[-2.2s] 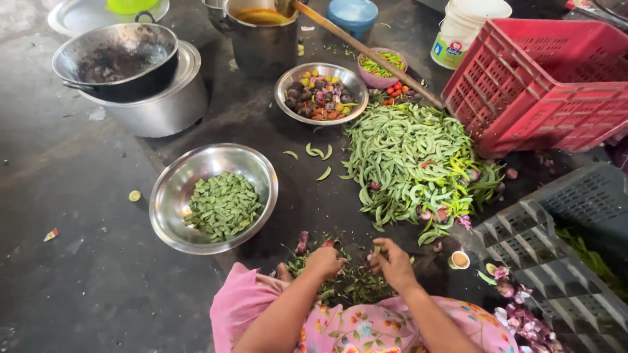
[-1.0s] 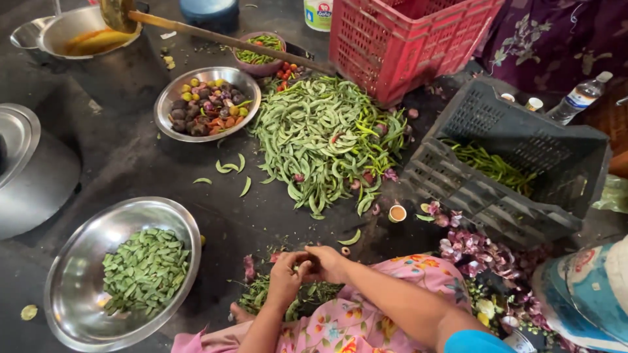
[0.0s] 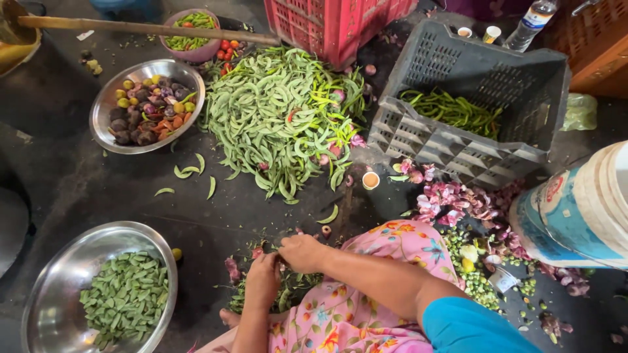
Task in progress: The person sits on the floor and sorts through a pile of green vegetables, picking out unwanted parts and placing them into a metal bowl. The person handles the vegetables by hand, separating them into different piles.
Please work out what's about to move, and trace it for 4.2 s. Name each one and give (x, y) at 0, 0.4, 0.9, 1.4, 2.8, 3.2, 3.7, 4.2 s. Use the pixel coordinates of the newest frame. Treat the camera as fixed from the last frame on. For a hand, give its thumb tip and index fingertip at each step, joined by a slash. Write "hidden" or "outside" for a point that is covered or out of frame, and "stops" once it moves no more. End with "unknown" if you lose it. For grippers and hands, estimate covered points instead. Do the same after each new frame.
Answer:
left hand: (279, 261)/(279, 255) (275, 259)/(276, 257) (273, 253)/(280, 250) (279, 265)/(277, 261) (267, 257)/(275, 255) (275, 262)/(274, 257) (288, 252)/(289, 251) (290, 256)/(284, 245)
right hand: (287, 262)/(287, 257) (280, 265)/(283, 262) (276, 248)/(275, 248) (284, 267)/(286, 262) (277, 255)/(281, 252) (283, 261)/(284, 257) (276, 251)/(277, 247) (167, 279)/(147, 260)

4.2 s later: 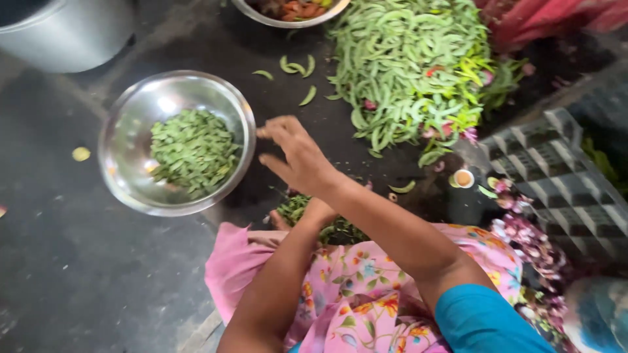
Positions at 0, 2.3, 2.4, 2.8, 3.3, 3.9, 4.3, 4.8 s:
small paper cup of tea: hidden hidden hidden (595, 153) (522, 197) (482, 206) stops
flat green bean pod: (403, 188) (403, 188) (403, 188) (403, 188) (403, 188) (403, 188) (403, 188) (383, 191)
left hand: (351, 202)/(348, 189) (335, 213)/(333, 209) (336, 213)/(333, 209) (341, 209)/(337, 205) (341, 216)/(337, 212) (347, 216)/(341, 213) (349, 207)/(347, 207) (350, 198)/(351, 189)

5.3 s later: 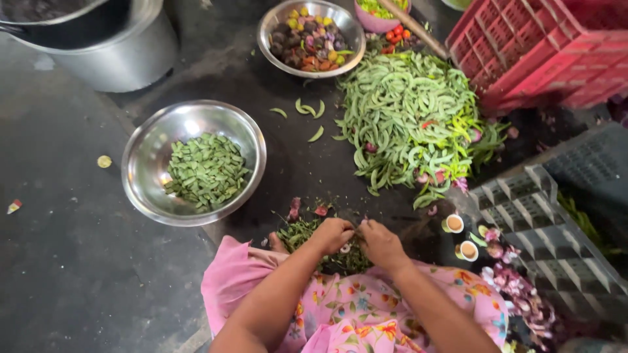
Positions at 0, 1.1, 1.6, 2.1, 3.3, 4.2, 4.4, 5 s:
flat green bean pod: (356, 229) (353, 214) (344, 227) (342, 216) (350, 220) (348, 224) (346, 217) hidden
left hand: (352, 233)/(353, 230) (351, 220)/(352, 216) (340, 227)/(339, 230) (340, 218)/(342, 216) (348, 214)/(353, 221) (344, 225)/(339, 219) (346, 217)/(340, 216) (357, 250)/(351, 246)
right hand: (362, 239)/(361, 229) (356, 214)/(356, 211) (344, 235)/(346, 231) (360, 215)/(358, 211) (371, 209)/(372, 216) (353, 228)/(352, 223) (351, 211)/(347, 208) (325, 175)/(323, 163)

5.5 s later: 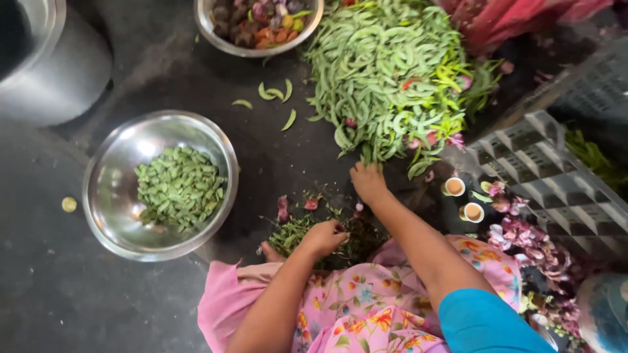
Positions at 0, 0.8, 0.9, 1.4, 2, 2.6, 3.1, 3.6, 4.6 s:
left hand: (347, 235)/(342, 230) (325, 272)/(322, 264) (327, 274)/(325, 264) (327, 260)/(327, 253) (392, 346)/(414, 344) outside outside (358, 236)/(362, 217) (350, 224)/(342, 216)
right hand: (355, 172)/(353, 167) (375, 230)/(376, 221) (364, 234)/(360, 221) (332, 238)/(332, 232) (576, 333)/(571, 324) outside outside outside (368, 162)/(367, 146)

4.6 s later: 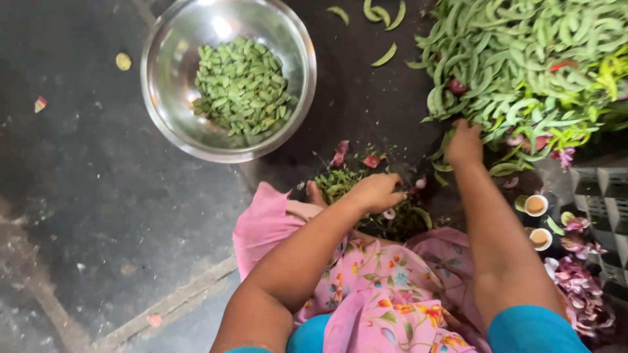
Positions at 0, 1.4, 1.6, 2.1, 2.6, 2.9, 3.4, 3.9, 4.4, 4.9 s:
handful of green bean pods: hidden (442, 161) (442, 161) (439, 146) (441, 178) (438, 188) (417, 182) (389, 134) (359, 147) hidden
left hand: (402, 196)/(395, 184) (376, 200)/(371, 187) (380, 198)/(375, 186) (396, 202)/(389, 189) (393, 201)/(388, 189) (394, 199)/(388, 188) (414, 171)/(402, 154) (381, 110)/(390, 109) (360, 114)/(360, 119) (401, 178)/(400, 175)
right hand: (448, 137)/(456, 119) (529, 233)/(532, 227) (450, 162)/(467, 165) (432, 145)/(450, 137) (431, 181)/(444, 168) (427, 196)/(435, 187) (409, 189)/(411, 167) (380, 151)/(385, 123) (398, 169)/(398, 155) (415, 186)/(414, 181)

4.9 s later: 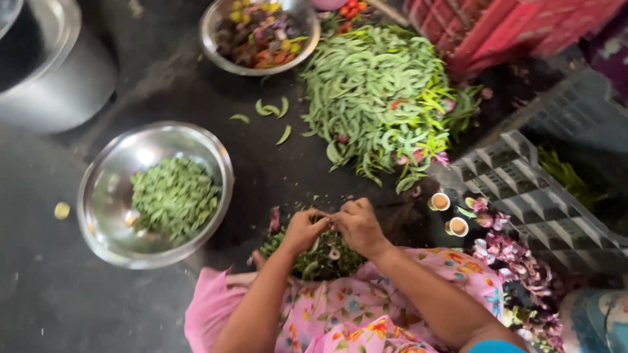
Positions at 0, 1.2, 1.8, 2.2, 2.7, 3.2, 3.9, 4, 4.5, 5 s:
flat green bean pod: (327, 218) (343, 217) (337, 216) (335, 209) (331, 222) (330, 210) (330, 202) (331, 201) (331, 196) hidden
left hand: (328, 220)/(329, 219) (331, 225)/(332, 221) (335, 209)/(336, 206) (328, 212)/(329, 206) (330, 228)/(330, 228) (328, 208)/(333, 209) (333, 218)/(334, 213) (334, 218)/(336, 213) (334, 196)/(339, 192) (323, 186)/(320, 192)
right hand: (337, 222)/(333, 218) (345, 207)/(341, 195) (346, 208)/(352, 210) (344, 206)/(344, 205) (336, 229)/(336, 227) (353, 205)/(349, 198) (338, 213)/(339, 207) (338, 214)/(340, 209) (352, 182)/(348, 183) (326, 211)/(323, 213)

